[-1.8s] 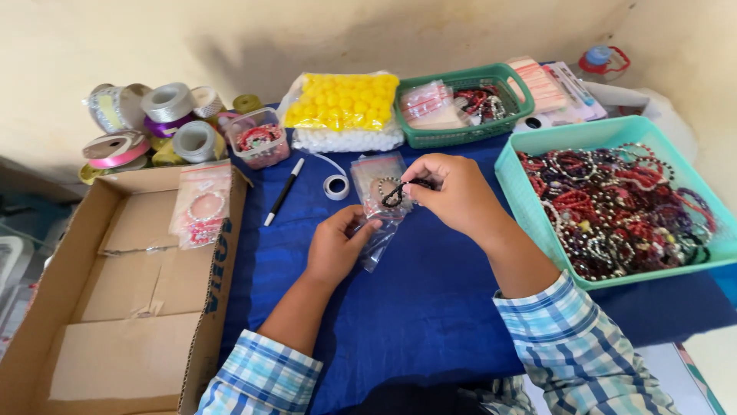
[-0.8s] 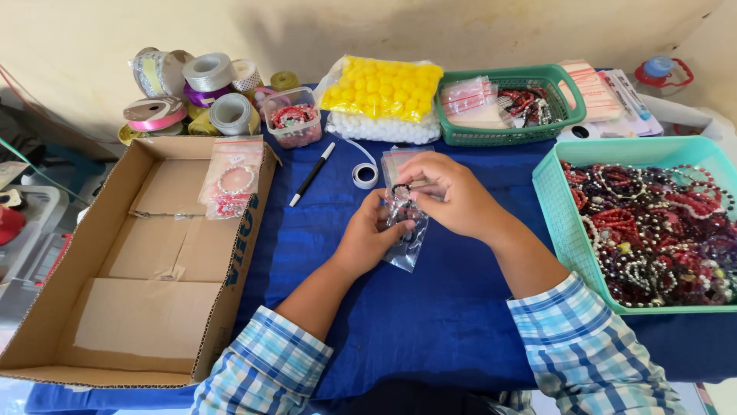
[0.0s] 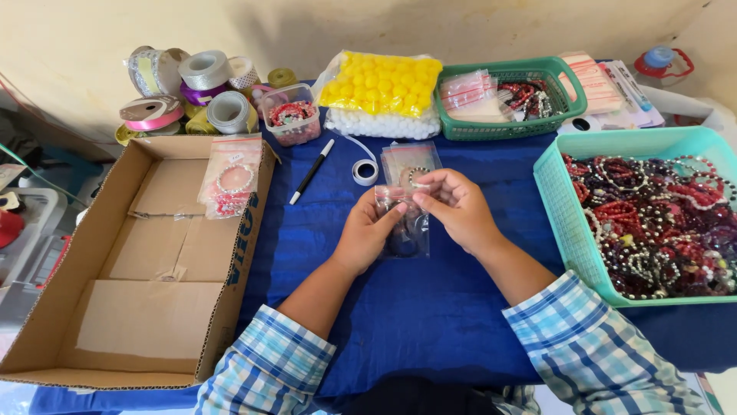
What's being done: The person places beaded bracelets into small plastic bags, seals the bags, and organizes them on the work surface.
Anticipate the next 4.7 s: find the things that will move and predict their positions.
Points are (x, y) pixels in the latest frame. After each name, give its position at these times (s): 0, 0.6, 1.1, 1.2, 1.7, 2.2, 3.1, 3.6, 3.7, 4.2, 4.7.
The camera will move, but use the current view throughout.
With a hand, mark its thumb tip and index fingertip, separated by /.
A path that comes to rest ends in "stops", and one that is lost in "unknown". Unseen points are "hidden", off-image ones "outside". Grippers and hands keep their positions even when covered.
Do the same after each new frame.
black beaded bracelet: (404, 239) (415, 248) (417, 250) (418, 251) (418, 245) (417, 246) (417, 250) (417, 243) (416, 243) (412, 212) (436, 165)
small clear zip bag: (404, 224) (416, 237) (418, 238) (419, 240) (419, 234) (417, 235) (418, 240) (418, 233) (417, 233) (408, 213) (432, 157)
left hand: (402, 206)/(404, 192) (401, 207)/(405, 208) (404, 210)/(408, 211) (405, 209)/(409, 210) (398, 204)/(406, 203) (400, 204)/(408, 205) (405, 211)/(407, 210) (394, 202)/(403, 202) (394, 202)/(402, 202) (375, 187)/(386, 189) (363, 187)/(368, 176)
right hand: (418, 199)/(417, 185) (423, 209)/(425, 201) (422, 208)/(424, 197) (421, 209)/(423, 197) (429, 199)/(427, 184) (424, 203)/(427, 184) (419, 209)/(431, 185) (428, 198)/(432, 177) (428, 199)/(430, 179) (414, 220)/(429, 186) (441, 173)/(448, 161)

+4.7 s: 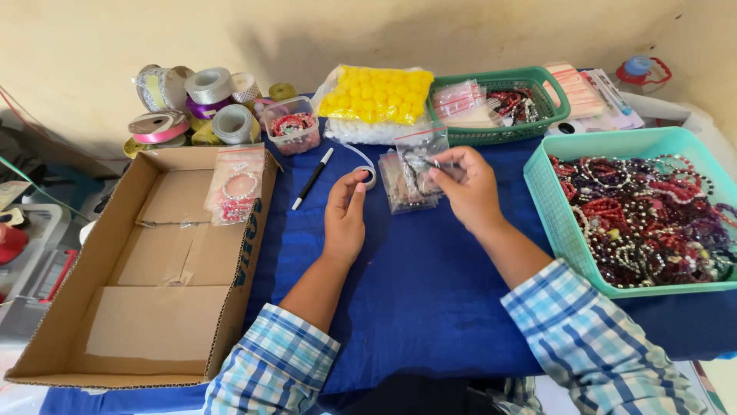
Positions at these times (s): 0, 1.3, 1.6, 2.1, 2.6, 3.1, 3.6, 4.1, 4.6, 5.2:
black beaded bracelet: (428, 163) (417, 173) stops
small clear zip bag: (425, 156) (415, 170) stops
small clear zip bag: hidden hidden hidden hidden (460, 99) (464, 98) (462, 86) (403, 155) (408, 203) (411, 219)
left hand: (360, 186)/(364, 175) (365, 184)/(371, 179) (365, 185)/(371, 180) (365, 188)/(371, 182) (366, 189)/(371, 182) (365, 190)/(371, 184) (366, 190)/(370, 184) (385, 201)/(385, 190) (406, 222)/(409, 217) (405, 230)/(395, 232)
right hand: (434, 170)/(440, 159) (440, 91)/(450, 89) (467, 93)/(474, 85) (463, 106)/(481, 92) (473, 99)/(474, 89) (483, 90)/(473, 85) (481, 76)/(475, 80) (418, 166)/(421, 166) (412, 228)/(423, 225) (429, 211)/(434, 212)

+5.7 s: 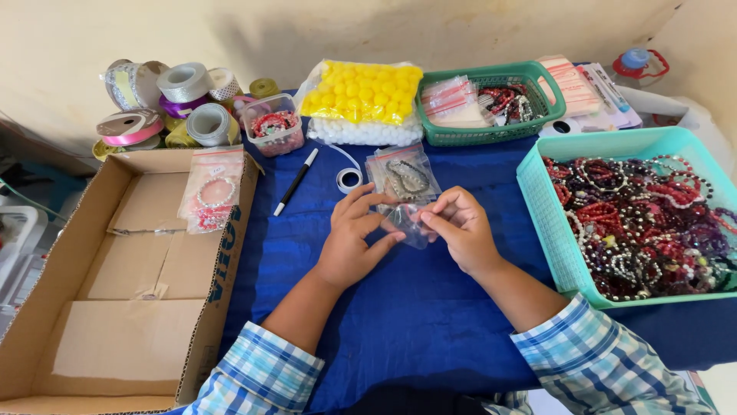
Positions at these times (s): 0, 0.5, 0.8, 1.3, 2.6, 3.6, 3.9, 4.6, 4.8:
small clear zip bag: (405, 222) (402, 223) (407, 222) (402, 230) (400, 221) (393, 217) stops
red beaded bracelet: hidden hidden hidden hidden hidden (619, 175) (644, 171) (587, 159) (515, 161)
left hand: (401, 240)/(393, 226) (398, 227)/(386, 225) (389, 223)/(390, 219) (405, 235)/(392, 199) (418, 235)/(397, 186) (413, 230)/(391, 186) stops
right hand: (428, 215)/(435, 212) (433, 207)/(427, 207) (434, 201)/(427, 199) (424, 212)/(418, 208) (604, 186)/(604, 172) (630, 170)/(619, 169) (671, 146)/(665, 158) (594, 162)/(581, 131) (508, 167)/(503, 138)

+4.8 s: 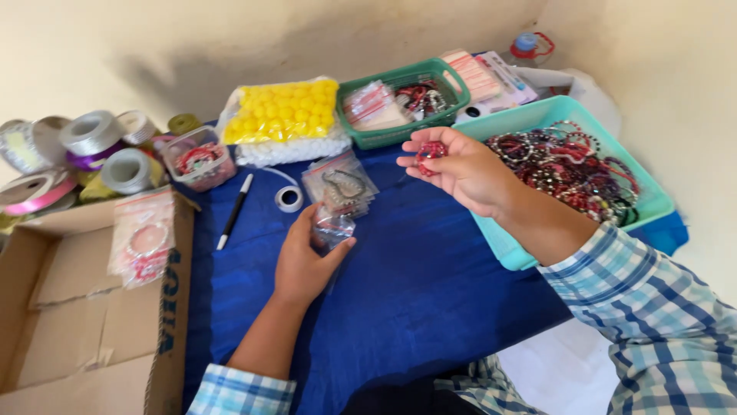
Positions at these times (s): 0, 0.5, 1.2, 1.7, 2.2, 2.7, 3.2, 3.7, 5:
small clear zip bag: (332, 234) (330, 231) (324, 236) (347, 238) (353, 246) (352, 255) (354, 258) (349, 252) (344, 170)
red beaded bracelet: (431, 158) (335, 192) (322, 233) (347, 254) (356, 262) (356, 272) (357, 275) (353, 269) (352, 189)
left hand: (352, 241)/(320, 204) (354, 241)/(313, 205) (347, 236)/(309, 207) (359, 255)/(326, 202) (360, 251)/(358, 239) (336, 230)/(339, 225) (339, 231)/(343, 229) (328, 225)/(334, 223) (294, 215)/(301, 207)
right hand: (426, 165)/(416, 140) (329, 193)/(318, 185) (339, 223)/(340, 206) (363, 211)/(365, 195) (365, 210)/(368, 193) (354, 225)/(355, 202) (351, 226)/(357, 203) (354, 217)/(352, 199) (360, 180)/(358, 170)

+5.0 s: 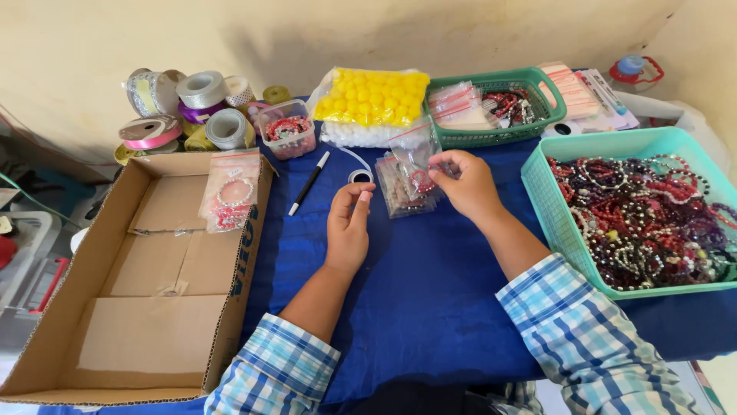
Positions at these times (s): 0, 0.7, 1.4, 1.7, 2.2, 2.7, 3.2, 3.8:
right hand: (431, 173)/(431, 163) (426, 176)/(432, 164) (431, 159)/(438, 150) (439, 92)/(451, 83) (448, 113)/(463, 86) (458, 106)/(465, 93) (469, 96)/(461, 90) (465, 100)/(460, 99)

